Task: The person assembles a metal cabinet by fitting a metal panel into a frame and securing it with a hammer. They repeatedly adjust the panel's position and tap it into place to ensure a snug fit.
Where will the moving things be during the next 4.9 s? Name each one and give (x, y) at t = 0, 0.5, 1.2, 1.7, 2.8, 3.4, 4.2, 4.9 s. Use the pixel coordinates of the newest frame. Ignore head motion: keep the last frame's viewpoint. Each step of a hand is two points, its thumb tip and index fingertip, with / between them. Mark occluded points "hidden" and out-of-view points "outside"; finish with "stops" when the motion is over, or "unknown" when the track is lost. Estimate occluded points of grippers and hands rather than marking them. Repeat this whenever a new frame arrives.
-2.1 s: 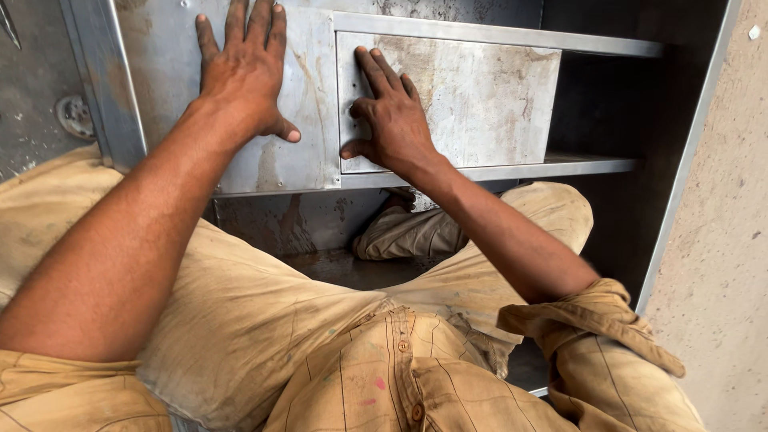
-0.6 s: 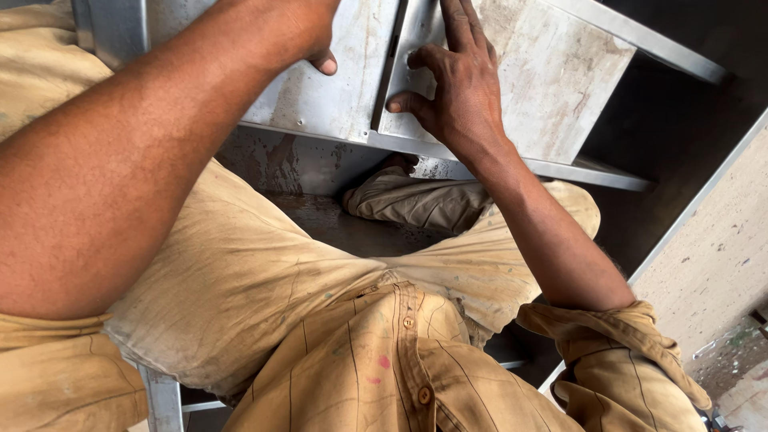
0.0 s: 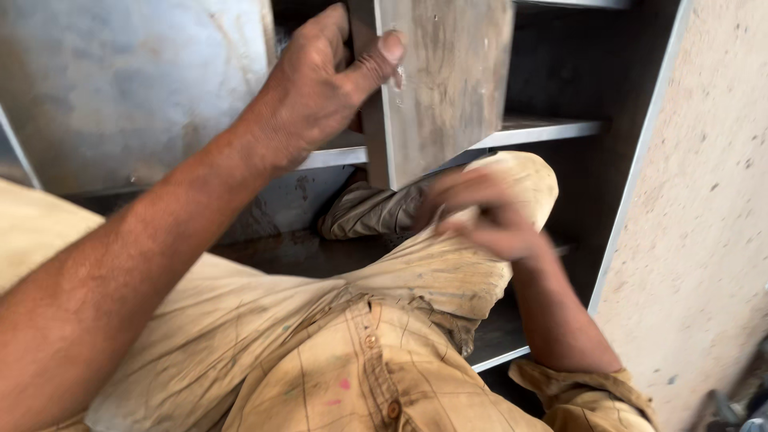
metal door with keyhole: (438, 74) (579, 79) (621, 72) (640, 74) (627, 57) (619, 64) (419, 74) (398, 66)
ball-peen hammer with wooden handle: hidden (348, 163) (351, 175) (691, 299) (712, 269) (698, 243) (537, 195) (451, 346)
left hand: (405, 45)/(397, 52) outside/(710, 92) outside outside outside outside/(762, 83) (375, 79)/(355, 57) (235, 69)/outside
right hand: (426, 217)/(427, 221) (357, 191)/(363, 182) (383, 204)/(389, 196) (684, 409)/(745, 390) (666, 368)/(716, 352) (652, 340)/(699, 322) (518, 229)/(528, 219) (469, 386)/(469, 407)

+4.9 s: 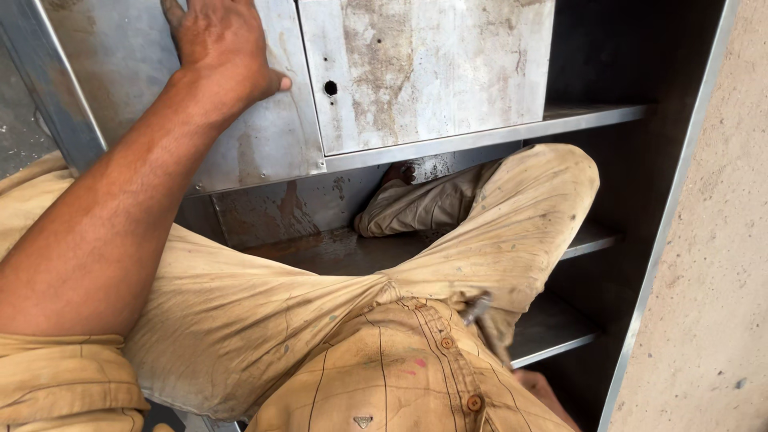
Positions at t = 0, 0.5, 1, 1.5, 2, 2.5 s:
left hand: (289, 82)/outside (287, 90)/outside (261, 52)/outside outside unknown
right hand: (512, 376)/(512, 396) (501, 277)/(522, 274) (329, 112)/(336, 86) (327, 114)/(332, 90) (329, 107)/(336, 91) (329, 102)/(336, 88)

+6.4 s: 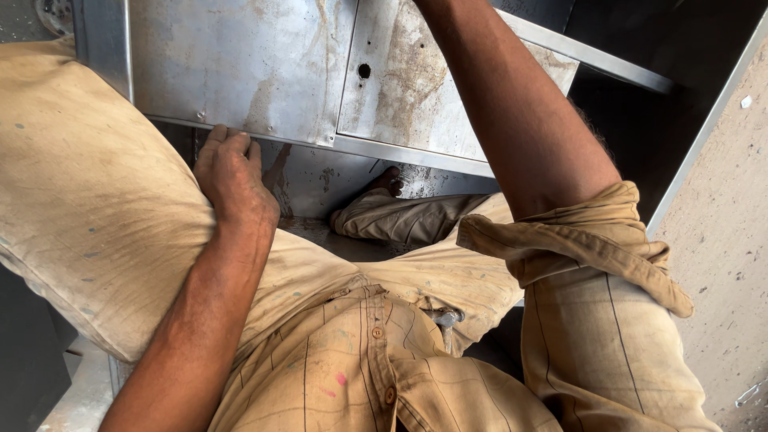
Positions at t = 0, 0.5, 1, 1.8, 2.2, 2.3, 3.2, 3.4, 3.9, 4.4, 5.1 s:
metal door with keyhole: (432, 84) (432, 84) (432, 84) (432, 84) (432, 84) (432, 84) (432, 84) (432, 84) (455, 88) stops
left hand: (247, 141)/(222, 130) (248, 142)/(226, 131) (300, 123)/(238, 90) outside outside outside (318, 121)/outside (307, 129)/outside stops

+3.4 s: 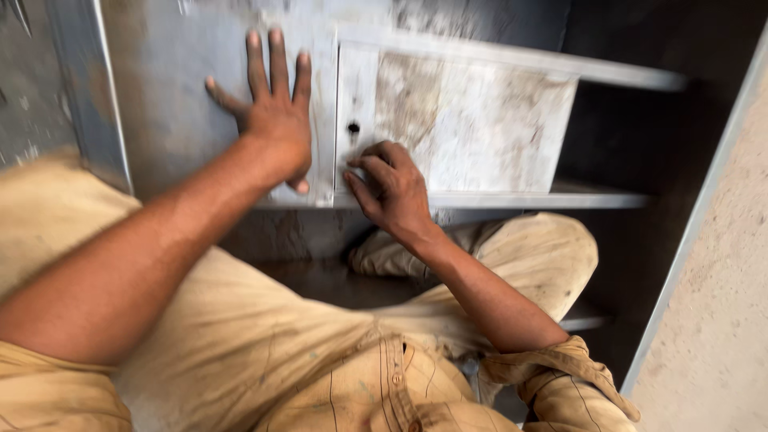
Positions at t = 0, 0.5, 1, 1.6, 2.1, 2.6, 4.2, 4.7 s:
metal door with keyhole: (451, 125) (451, 126) (453, 129) (450, 126) (451, 126) (451, 127) (667, 146) (691, 168)
plain square metal panel: (226, 110) (226, 110) (226, 110) (226, 110) (226, 110) (226, 110) (296, 147) (408, 39)
left hand: (308, 188)/(303, 52) (311, 189)/(301, 53) (311, 187)/(306, 52) (310, 189)/(305, 56) (309, 191)/(304, 56) (307, 193)/(303, 58) (443, 151)/(389, 150) outside
right hand: (346, 178)/(351, 164) (343, 161)/(354, 131) (354, 167)/(368, 142) (354, 160)/(363, 141) (355, 166)/(368, 142) (352, 160)/(364, 141) (761, 233)/outside (495, 266)/(575, 192)

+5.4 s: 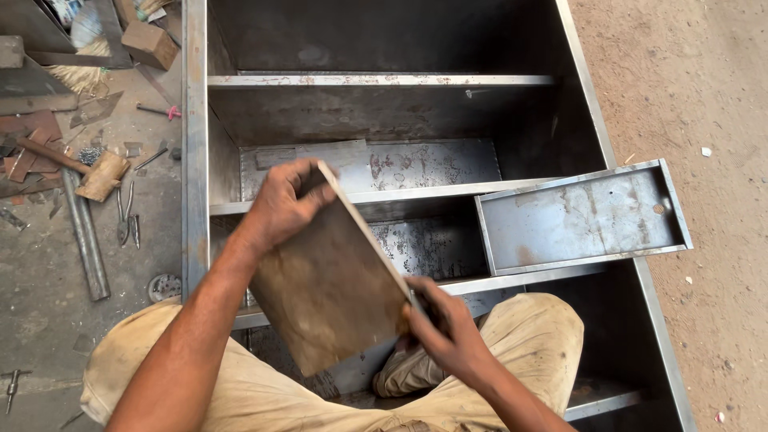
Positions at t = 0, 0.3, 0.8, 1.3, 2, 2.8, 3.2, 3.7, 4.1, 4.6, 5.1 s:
plain square metal panel: (326, 274) (314, 275) (303, 299) (281, 352) (278, 363) (286, 349) (287, 349) (289, 344) (288, 339) (287, 339) (295, 342)
ball-peen hammer with wooden handle: (507, 393) (509, 361) (513, 308) (338, 272) (352, 259) (388, 252) (421, 253) (382, 279) (447, 284) (396, 310) (369, 307)
left hand: (338, 193)/(337, 175) (284, 195)/(277, 198) (274, 193)/(282, 204) (250, 243)/(261, 260) (253, 263)/(264, 277) (253, 248)/(255, 273) (264, 249)/(258, 270) (265, 245)/(259, 269) (266, 243)/(260, 268) (266, 240)/(260, 264) (287, 241)/(269, 265)
right hand: (407, 314)/(402, 284) (475, 394)/(496, 363) (491, 326)/(513, 282) (374, 300)/(356, 240) (398, 295)/(389, 237) (396, 301)/(390, 248) (413, 308)/(423, 264) (412, 328)/(402, 278) (425, 338)/(415, 292) (426, 347)/(418, 300) (408, 337)/(402, 287)

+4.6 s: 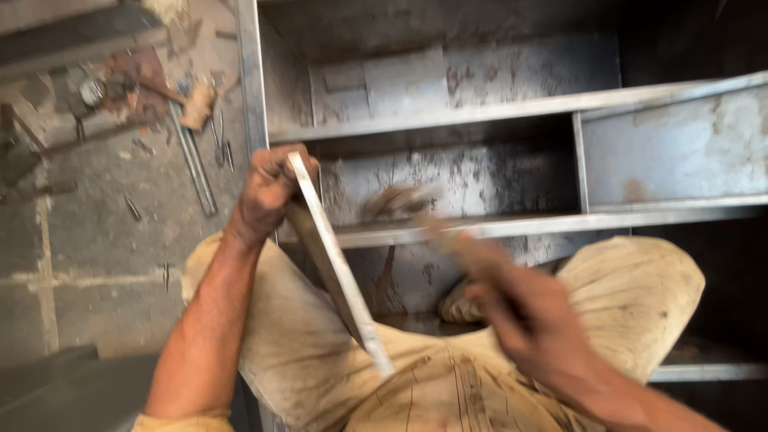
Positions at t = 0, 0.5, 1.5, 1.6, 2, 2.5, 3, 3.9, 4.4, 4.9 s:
plain square metal panel: (334, 264) (345, 268) (353, 277) (360, 276) (354, 262) (353, 252) (420, 186) (120, 127) (150, 128) (180, 133)
ball-peen hammer with wooden handle: (446, 244) (416, 239) (449, 165) (400, 179) (446, 206) (433, 260) (527, 142) (583, 86) (511, 88) (406, 116)
left hand: (300, 163)/(301, 188) (326, 164)/(313, 189) (326, 182)/(318, 202) (334, 183)/(332, 199) (321, 171)/(319, 193) (326, 159)/(319, 181) (407, 62)/(374, 20) (110, 31)/(91, 25) (157, 8)/(151, 26) (206, 20)/(190, 35)
right hand: (475, 288)/(469, 235) (454, 275)/(450, 220) (451, 222)/(461, 165) (439, 229)/(444, 168) (472, 257)/(474, 201) (453, 292)/(451, 242) (490, 198)/(513, 180) (494, 157)/(505, 124) (460, 139)/(468, 139) (421, 164)/(443, 167)

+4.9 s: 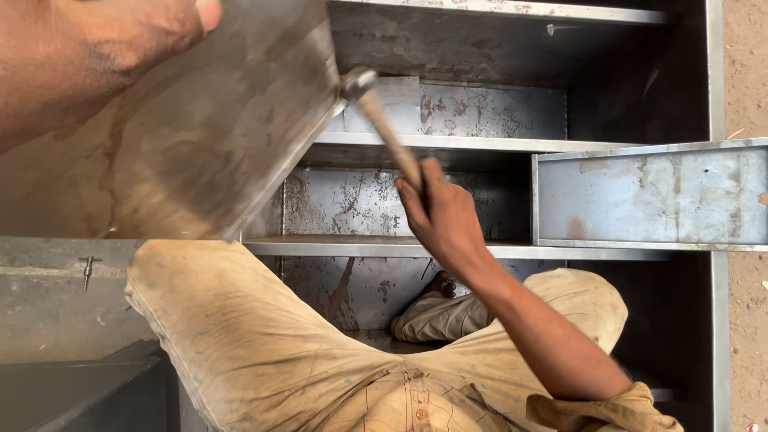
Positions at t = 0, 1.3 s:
ball-peen hammer with wooden handle: (390, 138) (391, 172)
right hand: (399, 184)/(419, 190) (402, 213)/(417, 214)

